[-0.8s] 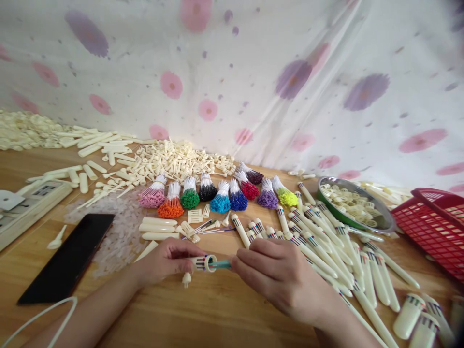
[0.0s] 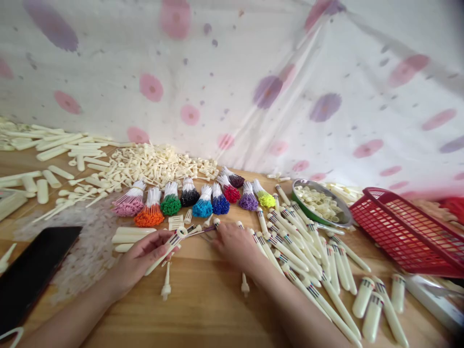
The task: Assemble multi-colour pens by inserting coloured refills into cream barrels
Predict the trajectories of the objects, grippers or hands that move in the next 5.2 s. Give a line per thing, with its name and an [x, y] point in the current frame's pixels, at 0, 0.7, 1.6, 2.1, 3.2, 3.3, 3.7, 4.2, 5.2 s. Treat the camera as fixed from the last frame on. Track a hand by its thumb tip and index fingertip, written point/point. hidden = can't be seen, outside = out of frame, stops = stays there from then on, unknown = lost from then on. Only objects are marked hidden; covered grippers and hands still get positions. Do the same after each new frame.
cream multi-colour pen barrel: [165, 251] [169, 252] [169, 252] [170, 250] [179, 256] [179, 257] [182, 258] [182, 257] [177, 252]
teal tweezers: [212, 229] [217, 251] stops
yellow-tipped refill: hidden hidden hidden [274, 197] [226, 241] [220, 244] [214, 249] [200, 252] [196, 245]
left hand: [169, 243]/[175, 235] [173, 246]/[179, 238] [171, 244]/[179, 239] [170, 243]/[179, 238] [177, 260]/[188, 246] [178, 261]/[188, 247] [180, 263]/[191, 248] [180, 261]/[191, 247] [178, 255]/[186, 241]
right hand: [218, 235]/[221, 232] [263, 196]/[263, 195] [279, 202]/[275, 205] [277, 195]/[276, 202] [239, 229]/[245, 241] [233, 231]/[239, 243] [221, 239]/[228, 247] [199, 245]/[202, 260] [212, 241]/[220, 242]

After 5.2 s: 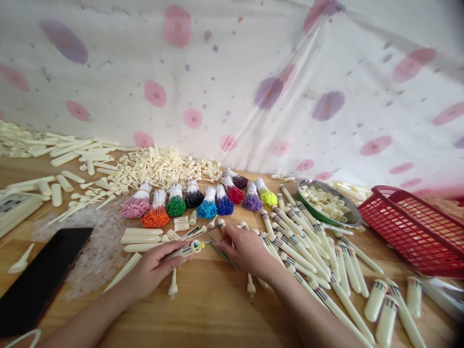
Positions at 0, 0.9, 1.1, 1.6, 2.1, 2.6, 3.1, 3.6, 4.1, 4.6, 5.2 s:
cream multi-colour pen barrel: [183, 252] [180, 257] [181, 258] [184, 260] [185, 260] [186, 262] [185, 262] [187, 257] [188, 259] [190, 263] [186, 272]
teal tweezers: [222, 251] [225, 223] [222, 228] [217, 240] [217, 241] [218, 243] [218, 244] [217, 245] [214, 250] [213, 255] [208, 273]
left hand: [184, 255]/[191, 242] [184, 252]/[194, 259] [186, 253]/[195, 261] [188, 257]/[197, 264] [188, 259]/[197, 264] [189, 259]/[198, 266] [189, 261]/[195, 271] [189, 262]/[197, 257] [187, 263]/[198, 258] [189, 266]/[200, 260] [193, 277]/[199, 271]
right hand: [217, 242]/[225, 243] [232, 227]/[226, 222] [229, 233]/[225, 231] [222, 240]/[220, 241] [221, 242]/[220, 240] [224, 242]/[222, 244] [222, 243]/[219, 243] [221, 243]/[220, 246] [221, 248]/[218, 251] [222, 255]/[220, 261] [219, 279]/[217, 275]

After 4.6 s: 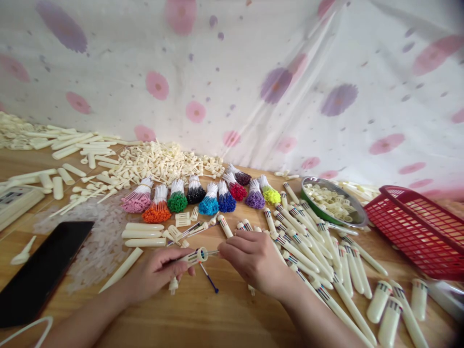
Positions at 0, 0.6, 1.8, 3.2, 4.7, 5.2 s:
cream multi-colour pen barrel: [191, 259] [186, 269] [187, 268] [180, 253] [181, 246] [166, 236]
teal tweezers: [215, 253] [209, 272] [210, 271] hidden hidden [228, 244]
cream pen cap with stem: [173, 284] [173, 284] [173, 284] [173, 284] [173, 284] [176, 269]
left hand: [190, 263]/[201, 256] [194, 274]/[199, 268] [194, 273]/[198, 268] [190, 258]/[190, 254] [183, 247]/[193, 236] [174, 236]/[176, 225]
right hand: [223, 253]/[221, 259] [221, 278]/[218, 274] [220, 280]/[216, 273] [223, 236]/[224, 235] [208, 261]/[195, 238] [170, 303]/[173, 286]

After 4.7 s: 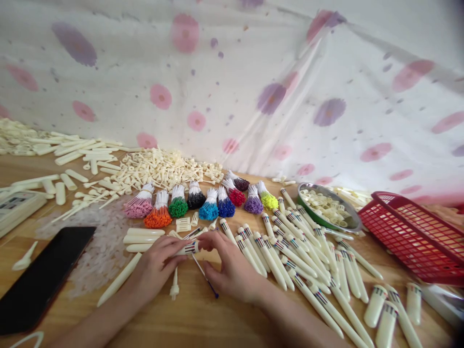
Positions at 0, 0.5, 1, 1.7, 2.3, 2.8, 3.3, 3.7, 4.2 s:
cream multi-colour pen barrel: [183, 250] [168, 241] [177, 245] [183, 256] [187, 257] [189, 262] [195, 253] [197, 254] [193, 255]
cream pen cap with stem: [175, 286] [177, 274] [231, 227] [211, 252] [206, 252] [206, 256] [209, 249] [216, 242] [213, 245]
left hand: [184, 252]/[194, 241] [176, 241]/[177, 230] [180, 248]/[181, 237] [186, 260]/[191, 249] [189, 261]/[196, 250] [191, 265]/[203, 257] [190, 256]/[200, 247] [193, 262]/[206, 247] [188, 259]/[190, 262]
right hand: [209, 265]/[197, 242] [170, 310]/[173, 292] [239, 217]/[229, 221] [222, 251]/[209, 242] [211, 247]/[215, 259] [208, 250]/[212, 264] [209, 235]/[209, 258] [220, 229]/[222, 247] [215, 234]/[219, 254]

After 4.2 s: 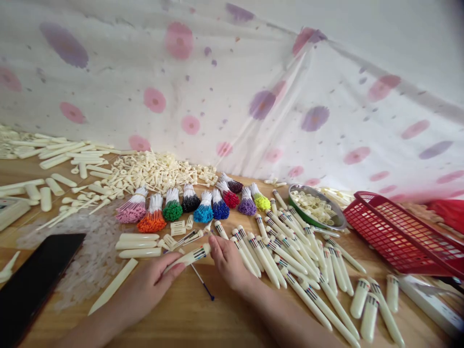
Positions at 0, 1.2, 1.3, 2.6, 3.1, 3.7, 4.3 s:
cream multi-colour pen barrel: [188, 259] [191, 251] [191, 255] [193, 262] [195, 262] [195, 262] [198, 267]
cream pen cap with stem: [208, 247] [211, 238] [213, 239] [201, 232] [205, 232] [205, 231] [211, 237]
left hand: [184, 263]/[186, 266] [184, 256]/[183, 258] [183, 252]/[182, 268] [201, 264]/[204, 266] [201, 264]/[202, 276] [196, 263]/[204, 276] [202, 268]/[204, 283]
right hand: [210, 237]/[215, 256] [214, 227]/[219, 245] [215, 229]/[219, 245] [199, 242]/[189, 239] [211, 223]/[189, 238] [205, 239]/[188, 234] [215, 226]/[192, 233]

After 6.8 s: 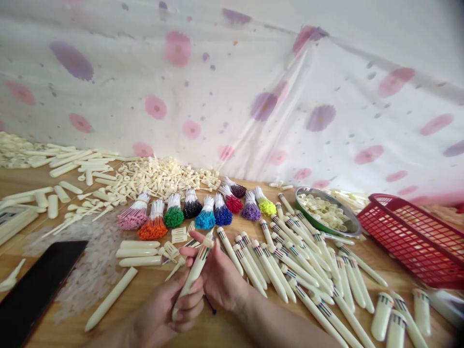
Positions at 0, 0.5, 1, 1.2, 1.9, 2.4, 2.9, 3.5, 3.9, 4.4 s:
cream multi-colour pen barrel: [194, 275] [194, 274] [195, 287] [193, 284] [197, 267] [200, 256] [198, 255] [196, 257] [199, 257] [185, 249]
cream pen cap with stem: [210, 240] [211, 239] [219, 259] [218, 256] [214, 252] [223, 238] [222, 241] [219, 245] [217, 243] [203, 233]
left hand: [192, 266]/[190, 294] [193, 265]/[191, 292] [195, 278]/[187, 305] [194, 276]/[186, 302] [200, 271]/[198, 276] [193, 256]/[192, 274] [193, 266]/[184, 270] [191, 265]/[185, 268] [193, 265]/[192, 265] [179, 256]/[180, 254]
right hand: [216, 240]/[192, 233] [218, 229]/[196, 237] [219, 250]/[223, 262] [217, 248]/[223, 260] [211, 238]/[222, 257] [224, 226]/[231, 244] [221, 227]/[229, 246] [219, 230]/[226, 251] [218, 230]/[225, 249] [227, 224]/[233, 242]

